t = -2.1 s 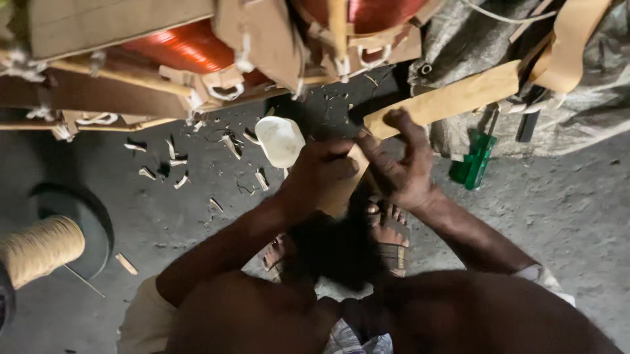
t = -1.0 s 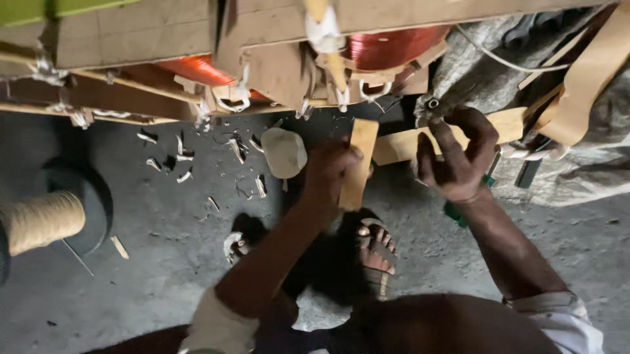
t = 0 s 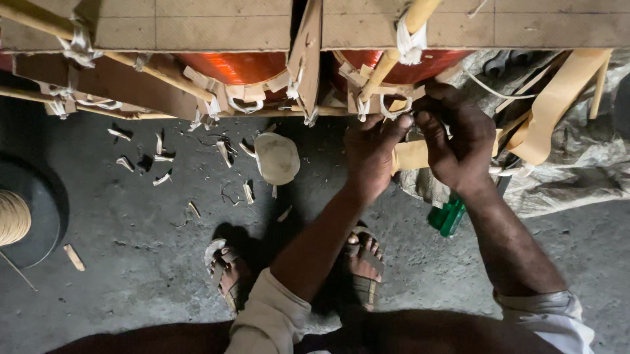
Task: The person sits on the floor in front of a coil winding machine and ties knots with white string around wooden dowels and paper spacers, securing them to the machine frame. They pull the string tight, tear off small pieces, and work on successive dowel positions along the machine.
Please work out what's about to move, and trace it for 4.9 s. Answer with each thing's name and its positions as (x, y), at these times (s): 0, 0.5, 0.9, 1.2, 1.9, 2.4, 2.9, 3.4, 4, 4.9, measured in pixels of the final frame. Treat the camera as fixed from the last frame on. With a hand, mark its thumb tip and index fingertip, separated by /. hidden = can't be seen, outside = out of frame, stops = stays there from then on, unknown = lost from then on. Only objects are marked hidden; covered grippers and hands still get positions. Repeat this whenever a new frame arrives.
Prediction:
short tan paper strip: (397, 108) (391, 110) (387, 112) (386, 110) (384, 128) (378, 147) (383, 111) (383, 113) (392, 107) (406, 97)
left hand: (403, 125)/(400, 113) (396, 129)/(395, 109) (380, 124)/(381, 120) (380, 129)/(382, 129) (380, 132)/(382, 121) (379, 124)/(383, 123) (381, 127)/(384, 134) (382, 133)/(379, 126) (386, 130)/(388, 144) (381, 126)/(381, 117)
right hand: (428, 115)/(431, 93) (401, 113)/(394, 89) (398, 113)/(392, 95) (389, 120)/(389, 106) (390, 126)/(389, 113) (396, 130)/(384, 123) (392, 125)/(390, 110) (391, 121)/(389, 104) (397, 129)/(384, 114) (392, 109)/(388, 106)

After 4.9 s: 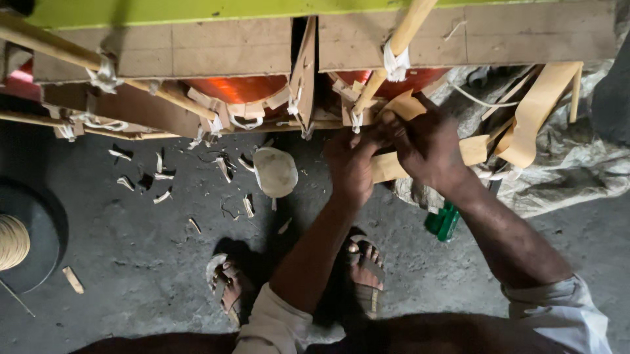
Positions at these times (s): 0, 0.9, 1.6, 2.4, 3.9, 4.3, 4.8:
short tan paper strip: (402, 107) hidden (383, 125) (387, 144) (390, 101) (385, 110) (379, 119)
left hand: (378, 136)/(378, 127) (378, 127)/(378, 123) (379, 141)/(372, 125) (368, 129)/(374, 119) (378, 130)/(377, 121) (370, 133)/(370, 126) (388, 133)/(367, 115)
right hand: (389, 119)/(385, 117) (388, 166)/(375, 143) (397, 158)/(395, 142) (402, 152)/(411, 115) (401, 151)/(395, 133) (397, 159)/(369, 144) (431, 154)/(436, 137)

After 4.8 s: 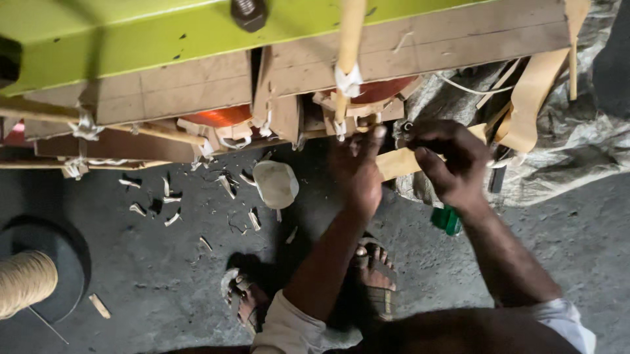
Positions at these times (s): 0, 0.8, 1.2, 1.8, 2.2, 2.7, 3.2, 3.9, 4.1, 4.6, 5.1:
short tan paper strip: (368, 123) (387, 136) (383, 119) (375, 106) hidden hidden hidden (382, 120) (383, 119) (381, 117) (407, 110)
left hand: (379, 135)/(357, 120) (367, 131)/(358, 117) (370, 143)/(368, 129) (374, 131)/(361, 121) (367, 139)/(359, 130) (366, 138)/(360, 129) (363, 136)/(359, 129) (376, 127)/(345, 107) (377, 128)/(336, 108) (378, 128)/(338, 107) (404, 115)/(368, 103)
right hand: (422, 152)/(425, 135) (397, 137)/(413, 114) (399, 111)/(413, 93) (402, 169)/(400, 162) (389, 161)/(375, 134) (394, 164)/(363, 129) (402, 167)/(373, 135) (401, 123)/(400, 109) (402, 115)/(412, 101) (392, 119)/(416, 94) (391, 152)/(404, 131)

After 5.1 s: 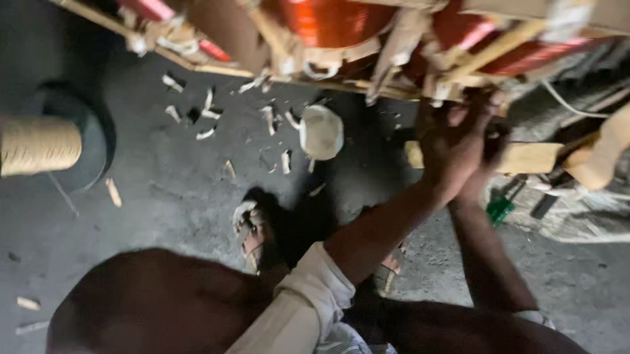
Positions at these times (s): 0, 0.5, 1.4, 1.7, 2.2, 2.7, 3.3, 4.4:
short tan paper strip: (500, 100) (511, 101) (479, 105) (472, 98) (468, 99) (471, 98) (466, 102) (464, 90)
left hand: (494, 104)/(458, 79) (502, 93)/(485, 92) (458, 108)/(454, 93) (453, 110)/(453, 100) (445, 106)/(442, 91) (446, 99)/(445, 86) (439, 103)/(440, 91) (465, 103)/(466, 99)
right hand: (454, 141)/(477, 123) (330, 154)/(329, 146) (467, 146)/(499, 128) (486, 127)/(498, 95) (487, 128)/(515, 92) (466, 133)/(485, 101) (502, 111)/(519, 87) (476, 87)/(484, 69)

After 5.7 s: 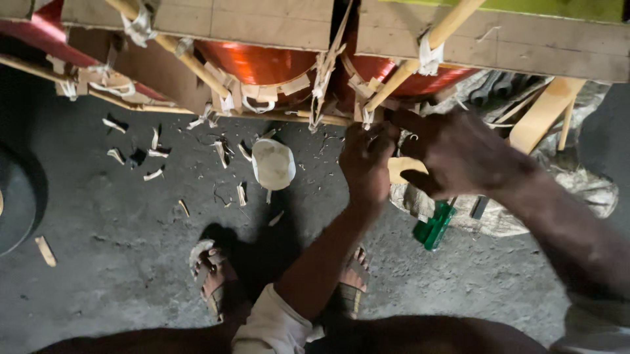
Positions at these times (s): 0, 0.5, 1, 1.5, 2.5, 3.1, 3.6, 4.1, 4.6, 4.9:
left hand: (389, 136)/(380, 132) (398, 122)/(381, 106) (375, 133)/(371, 122) (376, 145)/(382, 140) (379, 138)/(376, 141) (398, 142)/(391, 132) (383, 141)/(373, 141) (394, 148)/(391, 142) (395, 137)/(392, 126) (390, 135)/(385, 127)
right hand: (410, 168)/(421, 153) (413, 177)/(420, 165) (420, 145)/(394, 123) (388, 177)/(393, 118) (370, 164)/(386, 124) (410, 180)/(440, 154) (416, 138)/(389, 111) (407, 129)/(394, 116) (418, 130)/(423, 116) (404, 154)/(409, 123)

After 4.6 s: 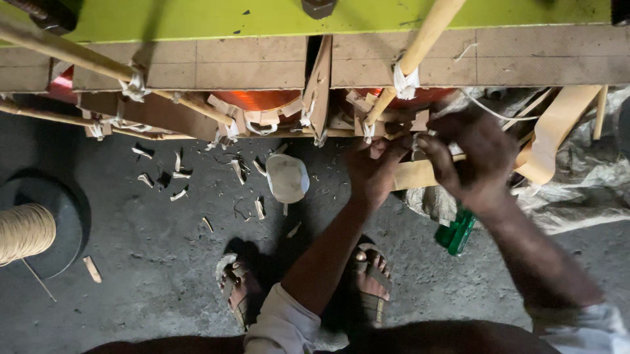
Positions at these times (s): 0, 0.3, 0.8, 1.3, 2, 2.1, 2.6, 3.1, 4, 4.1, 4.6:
long tan paper strip: (418, 174) (418, 174) (418, 174) (418, 174) (418, 174) (470, 170) (385, 250) (348, 243) (314, 224) (327, 222) (475, 194)
left hand: (406, 142)/(401, 132) (400, 141)/(395, 133) (389, 154)/(381, 135) (402, 155)/(394, 139) (379, 129)/(379, 130) (378, 123)/(382, 127) (299, 255)/(306, 204) (336, 240)/(344, 221) (319, 233)/(306, 239) (324, 231)/(313, 239) (370, 173)/(365, 168)
right hand: (425, 137)/(429, 123) (415, 161)/(416, 130) (408, 149)/(399, 128) (463, 158)/(477, 111) (390, 208)/(393, 171) (378, 198)/(379, 166) (363, 244)/(358, 238) (386, 192)/(385, 187) (410, 197)/(408, 193) (421, 199)/(418, 190) (544, 204)/(561, 192)

